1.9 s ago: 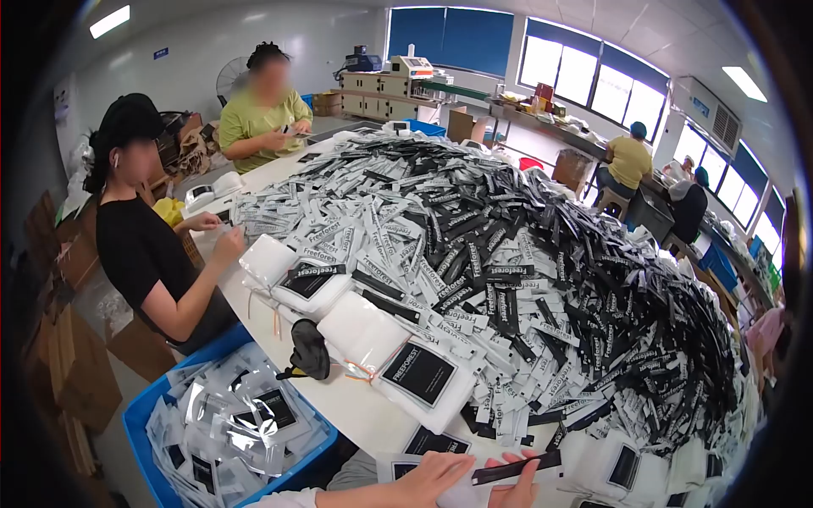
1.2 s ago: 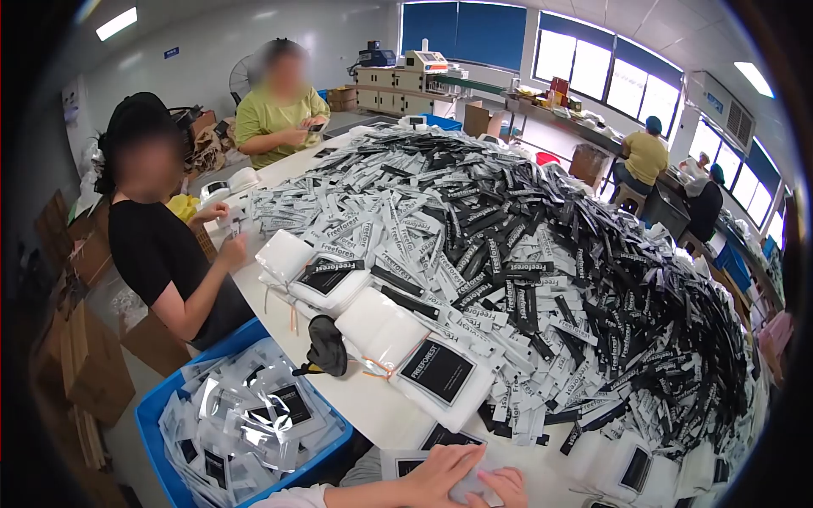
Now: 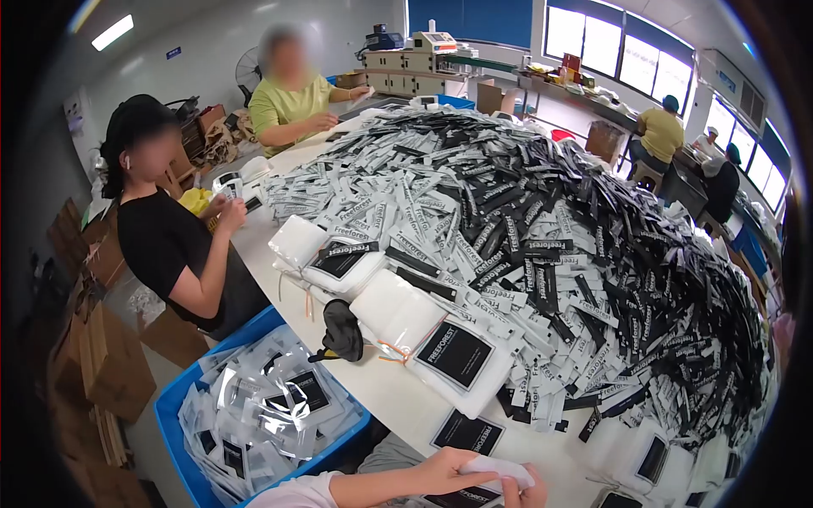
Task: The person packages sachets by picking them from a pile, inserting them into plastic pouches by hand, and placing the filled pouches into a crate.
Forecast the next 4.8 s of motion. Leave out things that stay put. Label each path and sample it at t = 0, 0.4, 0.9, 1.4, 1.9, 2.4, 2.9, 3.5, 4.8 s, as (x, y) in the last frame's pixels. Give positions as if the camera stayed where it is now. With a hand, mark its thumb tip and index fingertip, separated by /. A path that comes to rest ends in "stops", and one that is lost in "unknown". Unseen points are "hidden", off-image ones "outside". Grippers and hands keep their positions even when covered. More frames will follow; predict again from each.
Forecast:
clear pouch with black label: (480, 484) (432, 474) hidden hidden hidden hidden hidden hidden hidden
clear pouch with black label: (467, 433) (467, 433) (467, 433) (467, 433) (467, 433) (477, 432) (484, 454) (452, 479) (462, 466)
bunch of black and white sachets: hidden hidden hidden (586, 353) (594, 326) (579, 482) (553, 472) (514, 487) hidden
left hand: (489, 481)/(489, 472) (404, 465)/(419, 457) (475, 481)/(494, 456) (485, 472)/(499, 451) (479, 466)/(493, 450) (483, 466)/(496, 454) (499, 500)/(520, 473) (487, 503)/(513, 464) (488, 495)/(508, 442)
right hand: (504, 478)/(508, 470) (467, 480)/(473, 463) (590, 379)/(589, 364) (600, 353)/(599, 348) (588, 328)/(594, 331) (571, 466)/(573, 467) (522, 472)/(541, 461) (486, 486)/(494, 478) (487, 488)/(497, 476)

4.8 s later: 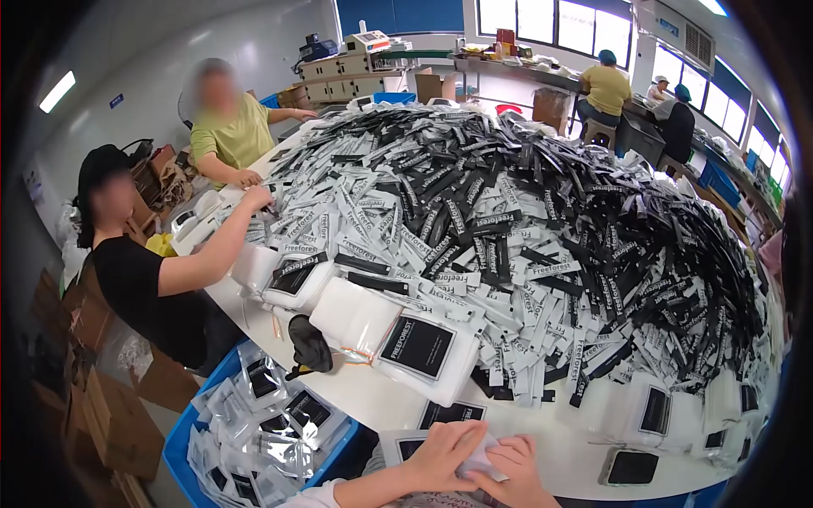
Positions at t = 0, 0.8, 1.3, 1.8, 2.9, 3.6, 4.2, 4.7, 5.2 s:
clear pouch with black label: (451, 455) (475, 450) (477, 453) (306, 420) hidden hidden hidden hidden hidden
clear pouch with black label: (453, 414) (453, 414) (453, 414) (453, 414) (454, 423) (435, 443) (439, 456) (455, 452) (463, 455)
bunch of black and white sachets: hidden hidden hidden hidden (576, 449) (496, 463) (511, 458) (505, 449) hidden
left hand: (480, 480)/(485, 424) (482, 453)/(473, 393) (475, 444)/(476, 439) (307, 433)/(305, 414) (474, 455)/(480, 442) (479, 480)/(496, 435) (475, 470)/(487, 428) (486, 481)/(484, 414) (478, 467)/(486, 405)
right hand: (475, 474)/(481, 460) (498, 453)/(502, 440) (493, 450)/(495, 444) (579, 350)/(591, 340) (565, 434)/(565, 437) (478, 468)/(485, 454) (503, 460)/(510, 451) (503, 457)/(514, 422) (494, 465)/(495, 454)

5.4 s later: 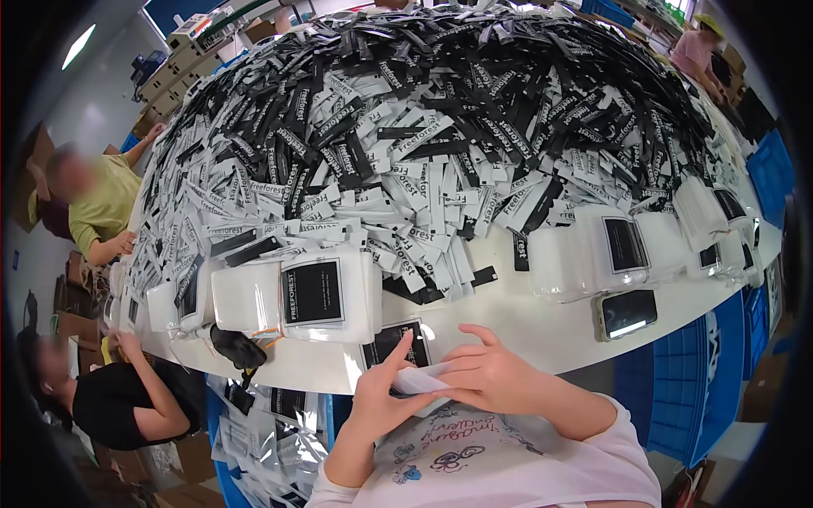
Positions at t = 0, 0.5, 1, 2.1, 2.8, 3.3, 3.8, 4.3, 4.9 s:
clear pouch with black label: (396, 345) (396, 345) (396, 345) (400, 348) (415, 374) (428, 399) (436, 409) (453, 415) (406, 385)
bunch of black and white sachets: hidden hidden hidden (545, 330) (491, 341) (473, 366) (466, 384) (487, 379) hidden
left hand: (435, 392)/(403, 332) (407, 386)/(408, 377) (313, 434)/(295, 411) (429, 381)/(427, 365) (459, 401)/(458, 380) (468, 392)/(435, 344) (443, 402)/(422, 352) (469, 397)/(440, 356) (465, 403)/(424, 340)
right hand: (446, 393)/(439, 382) (433, 384)/(432, 371) (454, 292)/(443, 274) (519, 313)/(528, 304) (473, 352)/(485, 338) (455, 381)/(456, 359) (447, 401)/(442, 376) (477, 370)/(458, 361) (456, 396)/(446, 376)

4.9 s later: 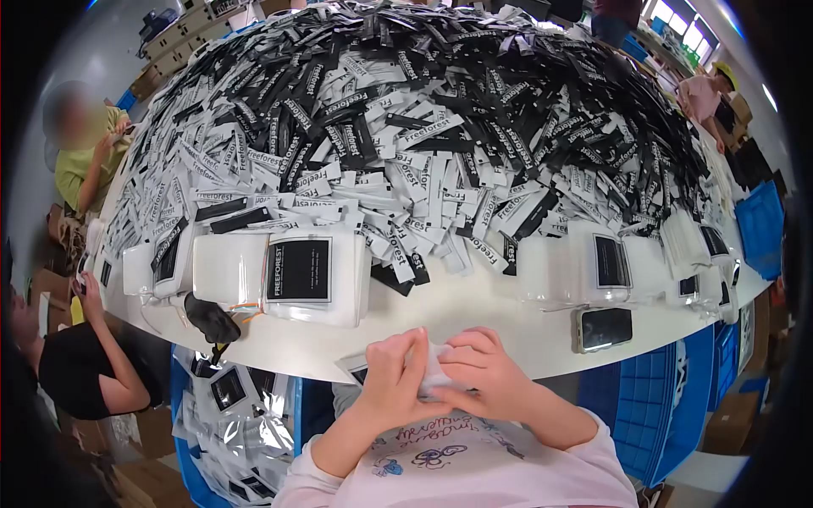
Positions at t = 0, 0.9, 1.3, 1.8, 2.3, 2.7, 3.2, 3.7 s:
clear pouch with black label: (413, 370) (424, 384) (373, 388) hidden hidden hidden hidden hidden
bunch of black and white sachets: hidden hidden hidden (496, 240) (469, 220) (517, 245) (497, 333) (706, 290)
left hand: (448, 398)/(418, 329) (426, 376)/(416, 347) (348, 389)/(352, 381) (273, 426)/(251, 405) (300, 394)/(300, 380) (325, 388)/(329, 375) (378, 382)/(386, 366) (381, 377)/(387, 364)
right hand: (442, 390)/(436, 367) (444, 365)/(447, 354) (431, 350)/(430, 330) (519, 238)/(521, 233) (478, 241)/(474, 228) (547, 244)/(551, 248) (482, 329)/(495, 322) (694, 278)/(688, 284)

